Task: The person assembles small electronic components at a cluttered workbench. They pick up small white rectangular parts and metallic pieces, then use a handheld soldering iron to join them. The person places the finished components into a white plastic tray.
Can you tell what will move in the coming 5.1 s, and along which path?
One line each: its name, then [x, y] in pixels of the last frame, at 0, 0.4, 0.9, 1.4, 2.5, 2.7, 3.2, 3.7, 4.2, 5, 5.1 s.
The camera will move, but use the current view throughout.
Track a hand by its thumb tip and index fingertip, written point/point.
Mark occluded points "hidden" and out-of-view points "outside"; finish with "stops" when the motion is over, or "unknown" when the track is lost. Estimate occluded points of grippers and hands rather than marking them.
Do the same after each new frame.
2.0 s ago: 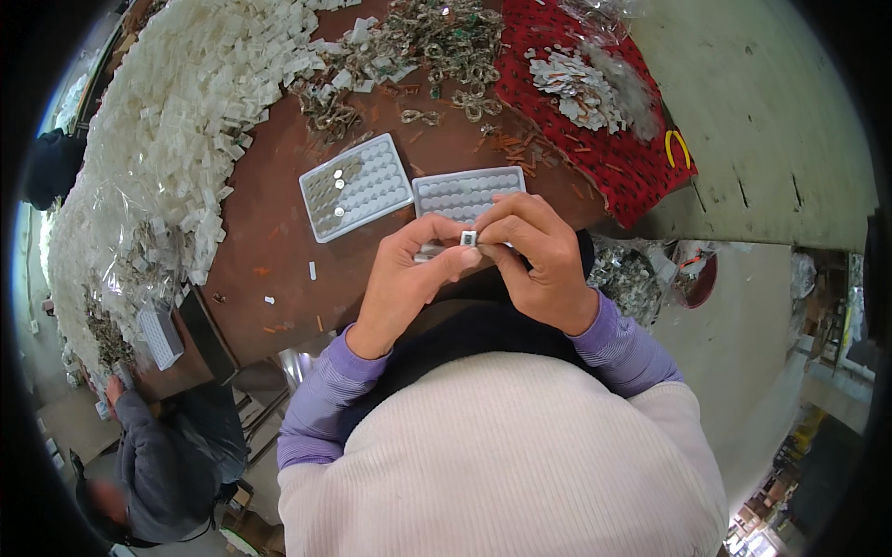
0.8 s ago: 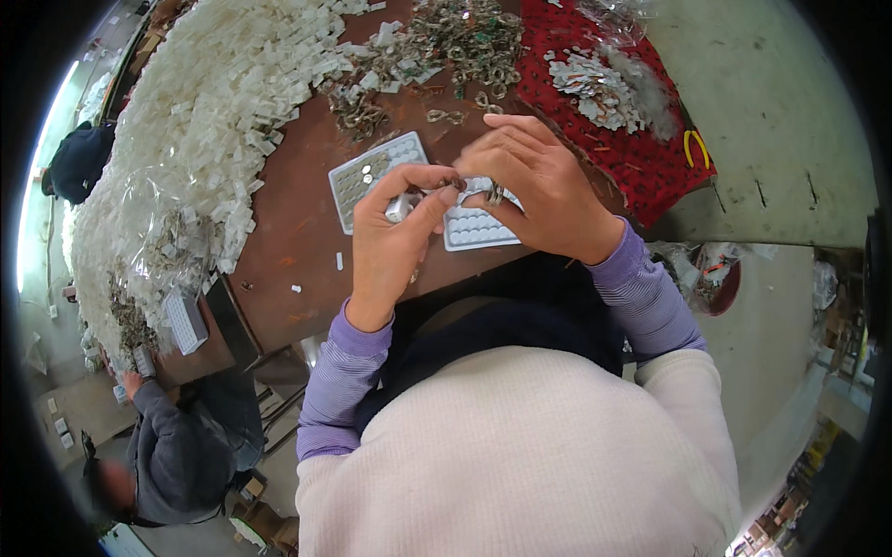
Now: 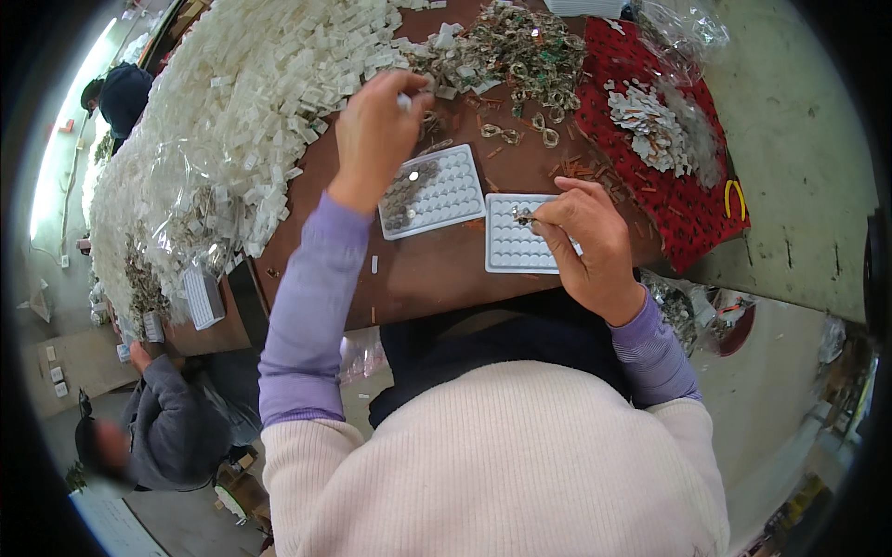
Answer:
bunch of white battery cases with wires: [404, 102] [393, 144] [375, 231] [396, 261] [365, 267] [364, 267] [399, 263] [381, 278] [372, 272] [416, 272] [418, 270]
white hinged battery case: hidden [379, 84] [429, 190] [444, 229] [378, 207] [378, 207] [428, 217] [410, 232] [396, 227] [463, 239] [465, 238]
coiled LED wire string: [525, 217] [521, 205] [472, 278] hidden hidden [414, 250] [423, 262] [431, 273] [418, 265] [472, 277] hidden
left hand: [424, 97]/[421, 83] [393, 85]/[386, 79] [435, 221]/[418, 198] [448, 254]/[427, 242] [372, 227]/[383, 208] [364, 226]/[383, 203] [431, 244]/[430, 214] [405, 253]/[416, 241] [402, 249]/[403, 231] [452, 252]/[464, 232] [455, 251]/[464, 232]
right hand: [541, 221]/[540, 220] [538, 210]/[536, 210] [453, 222]/[456, 230] [470, 256]/[471, 254] [461, 188]/[449, 167] [442, 172]/[435, 164] [446, 230]/[442, 224] [444, 239]/[425, 225] [421, 230]/[411, 219] [479, 227]/[482, 220] [479, 234]/[483, 225]

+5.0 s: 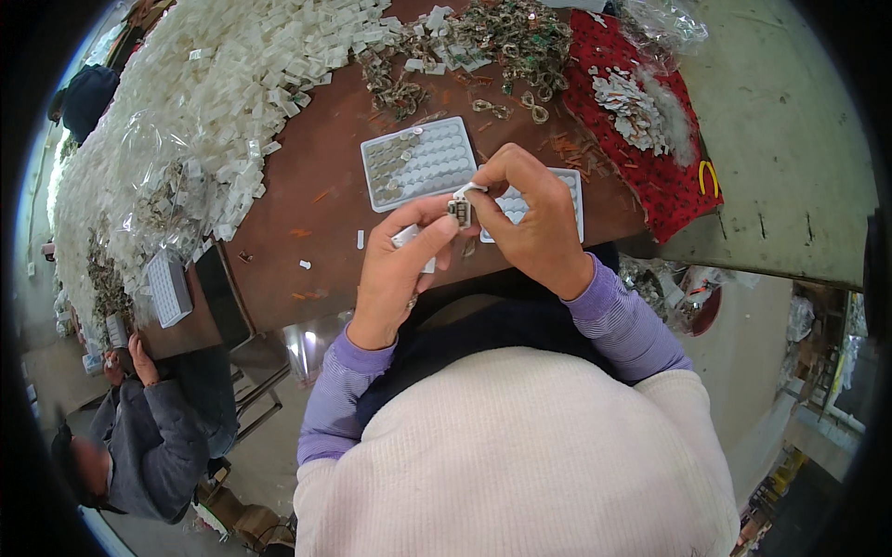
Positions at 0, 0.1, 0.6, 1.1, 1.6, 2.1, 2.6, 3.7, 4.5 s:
bunch of white battery cases with wires: [411, 242] [413, 239] [506, 261] [439, 230] [460, 247] [465, 247] [464, 259] [436, 246] [447, 228]
white hinged battery case: [461, 206] [463, 206] [543, 233] [494, 208] [510, 223] [518, 220] [510, 226] [482, 219] [491, 204]
left hand: [451, 219]/[460, 200] [454, 217]/[460, 201] [540, 232]/[543, 244] [484, 209]/[481, 186] [503, 228]/[504, 212] [507, 228]/[506, 208] [501, 234]/[502, 215] [457, 210]/[479, 215] [485, 204]/[493, 193]
right hand: [477, 195]/[482, 186] [477, 202]/[483, 191] [546, 248]/[562, 245] [508, 224]/[511, 201] [516, 228]/[525, 212] [522, 224]/[532, 212] [513, 233]/[521, 221] [543, 220]/[545, 207] [540, 192]/[541, 190]

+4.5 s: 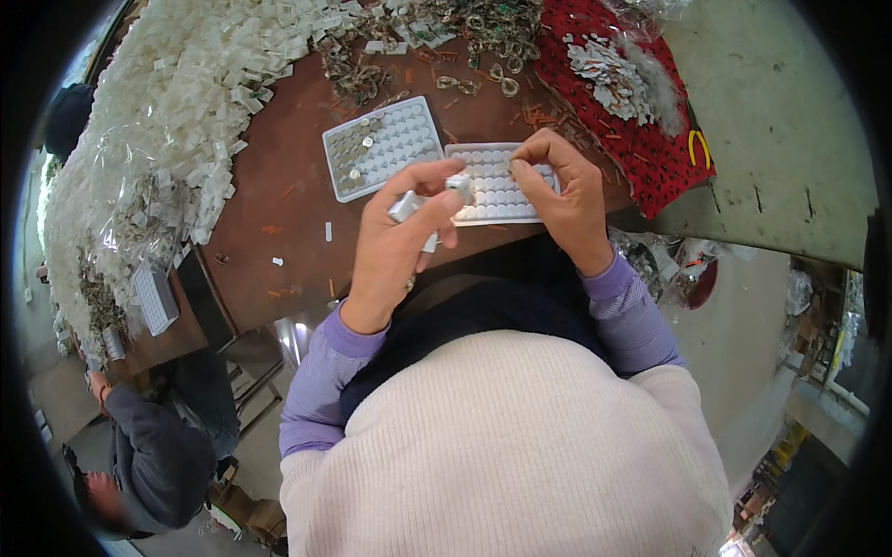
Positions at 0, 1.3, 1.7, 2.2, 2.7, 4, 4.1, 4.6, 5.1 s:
bunch of white battery cases with wires: [411, 214] [434, 225] [382, 215] [371, 217] [459, 173] [402, 176] [397, 175] [380, 202] [420, 182]
white hinged battery case: [457, 185] [480, 187] [406, 159] [388, 153] [500, 168] [538, 159] [538, 159] [538, 159] hidden
coiled LED wire string: hidden [493, 221] [454, 196] [443, 187] hidden [527, 209] stops
coiled LED wire string: [503, 79] [503, 79] [503, 79] [503, 79] [503, 79] [503, 79] [503, 79] [501, 72] [515, 128]
left hand: [449, 186]/[460, 173] [465, 173]/[482, 191] [375, 154]/[414, 147] [363, 151]/[407, 143] [508, 170]/[497, 165] [420, 121]/[439, 121] [388, 117]/[431, 120] [392, 140]/[413, 135] [471, 133]/[475, 118]
right hand: [512, 169]/[513, 167] [494, 185]/[504, 182] [580, 151]/[582, 149] [555, 167]/[563, 163] [542, 160]/[544, 156] [579, 122]/[581, 120] [577, 113]/[581, 110] [505, 84]/[517, 76] [516, 146]/[522, 119]

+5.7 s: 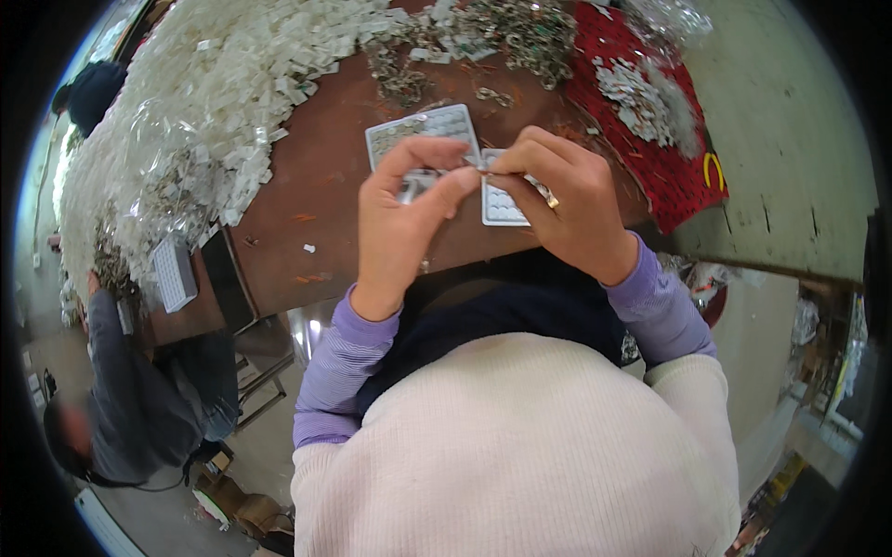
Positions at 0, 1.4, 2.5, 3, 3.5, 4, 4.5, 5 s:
bunch of white battery cases with wires: [417, 185] [412, 181] [450, 238] [374, 238] [374, 236] [397, 217] [370, 237] [374, 227]
coiled LED wire string: [481, 167] [480, 167] [540, 204] [414, 208] [401, 206] [450, 211] [404, 211] [424, 216]
white hinged battery case: hidden [455, 145] [482, 174] [371, 173] [373, 167] [421, 167] [364, 164] [390, 170]
left hand: [471, 174]/[464, 156] [463, 175]/[447, 156] [481, 185]/[484, 185] [362, 183]/[381, 174] [364, 181]/[378, 169] [435, 190]/[428, 173] [374, 188]/[383, 175] [407, 198]/[404, 185]
right hand: [501, 181]/[509, 169] [491, 171]/[497, 176] [522, 204]/[529, 199] [449, 148]/[440, 134] [414, 147]/[409, 140] [437, 176]/[425, 164] [391, 184]/[364, 178] [412, 197]/[379, 189]

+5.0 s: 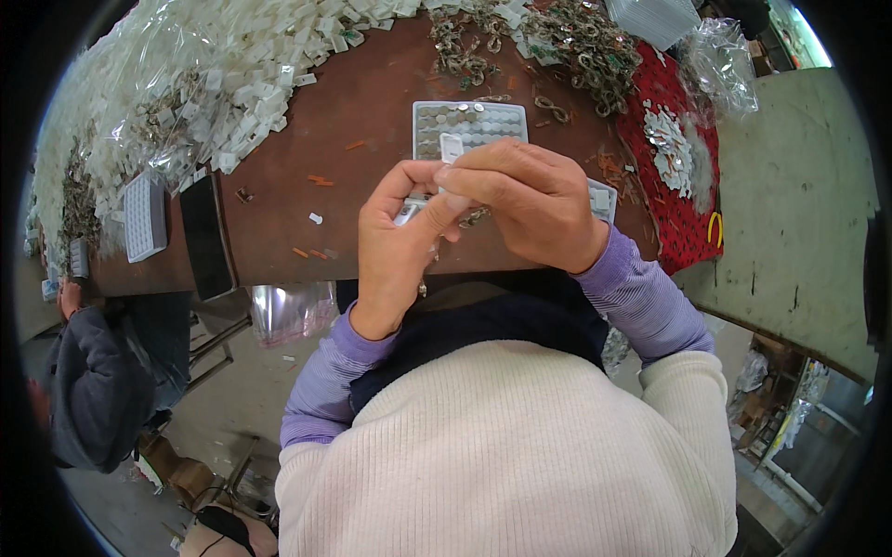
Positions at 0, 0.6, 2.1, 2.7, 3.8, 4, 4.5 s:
bunch of white battery cases with wires: [411, 213] [373, 222] [463, 223] [505, 214] [516, 231] [522, 235] [549, 231]
coiled LED wire string: [475, 216] [412, 191] hidden hidden hidden [565, 238] hidden
white hinged battery case: [452, 156] [391, 152] [515, 197] [563, 201] [559, 193] [570, 200] [592, 218]
left hand: [459, 191]/[454, 175] [378, 167]/[397, 162] [510, 223]/[506, 204] [552, 209]/[553, 196] [554, 181]/[560, 184] [570, 195]/[569, 190] [593, 219]/[594, 202]
right hand: [471, 192]/[446, 177] [454, 165]/[446, 160] [531, 215]/[538, 197] [578, 202]/[596, 195] [628, 170]/[632, 166] [620, 196]/[627, 185] [611, 224]/[615, 220]

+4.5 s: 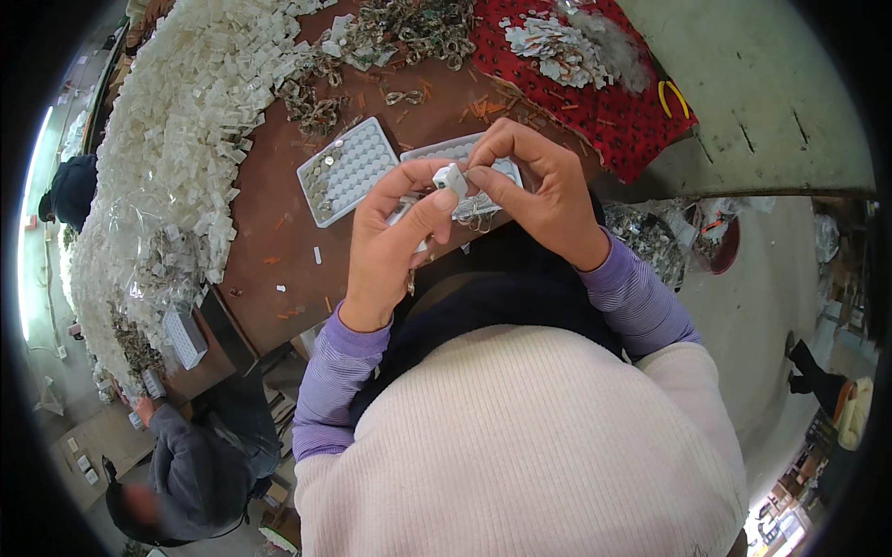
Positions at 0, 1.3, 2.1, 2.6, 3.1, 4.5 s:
bunch of white battery cases with wires: [407, 220] [137, 240] hidden hidden hidden hidden
white hinged battery case: [507, 170] [500, 151] hidden hidden [478, 139] [457, 181]
coiled LED wire string: [477, 216] [463, 187] [450, 186] [441, 197] [428, 159] [440, 221]
left hand: [439, 185]/[452, 163] [140, 224]/[125, 224] [459, 206]/[431, 166] [418, 187]/[431, 194] [418, 174]/[420, 168] [451, 178]/[463, 170]
right hand: [471, 175]/[475, 167] [497, 159]/[476, 129] [470, 179]/[468, 170] [451, 203]/[431, 181] [483, 154]/[476, 148] [472, 184]/[450, 169]

